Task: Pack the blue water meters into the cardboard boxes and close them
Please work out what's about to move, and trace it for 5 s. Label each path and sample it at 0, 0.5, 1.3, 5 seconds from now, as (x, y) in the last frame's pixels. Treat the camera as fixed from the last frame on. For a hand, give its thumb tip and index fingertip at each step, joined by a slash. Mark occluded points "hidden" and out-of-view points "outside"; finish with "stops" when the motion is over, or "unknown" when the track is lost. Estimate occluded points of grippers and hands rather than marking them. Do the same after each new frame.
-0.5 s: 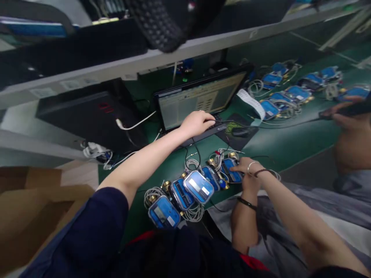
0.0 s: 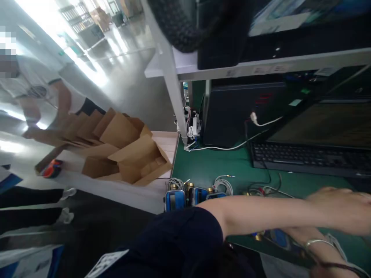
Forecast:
blue water meter with cable: (175, 201) (159, 201) (140, 185) hidden
blue water meter with cable: (201, 196) (152, 197) (120, 187) (98, 185)
blue water meter with cable: (217, 196) (186, 201) (151, 188) (105, 190)
blue water meter with cable: (270, 231) (193, 204) (152, 191) hidden
blue water meter with cable: (284, 226) (205, 211) (151, 196) hidden

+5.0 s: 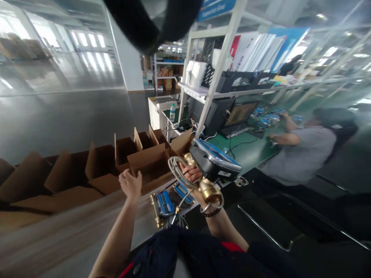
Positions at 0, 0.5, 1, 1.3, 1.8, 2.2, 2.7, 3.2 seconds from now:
blue water meter with cable: hidden hidden (86, 252) (123, 228) (125, 234) (129, 228) hidden hidden
small brown cardboard box: (152, 167) (118, 195) (129, 219) (125, 222) (128, 224) (127, 223) (132, 230) (131, 229)
left hand: (139, 173)/(130, 170) (93, 216)/(94, 220) (88, 270)/(92, 257) (87, 263)/(91, 254) (93, 260)/(94, 252) (99, 236)/(101, 232) (94, 252)/(105, 241) (125, 261)/(117, 230)

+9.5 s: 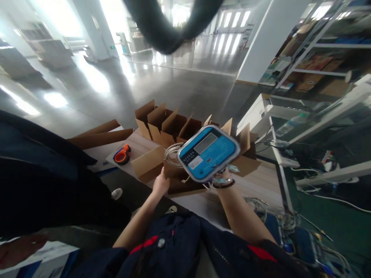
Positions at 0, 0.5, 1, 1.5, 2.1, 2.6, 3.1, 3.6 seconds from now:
small brown cardboard box: (184, 178) (191, 177) (193, 180) (195, 186) (189, 184) (189, 187) (159, 170) (160, 162)
small brown cardboard box: (246, 149) (246, 149) (246, 149) (246, 149) (246, 149) (246, 149) (246, 149) (256, 154)
left hand: (168, 179)/(163, 167) (169, 183)/(167, 168) (172, 176)/(165, 167) (171, 181)/(176, 180) (183, 196)/(186, 182) (185, 208)/(185, 189) (164, 176)/(161, 166) (184, 177)/(187, 166)

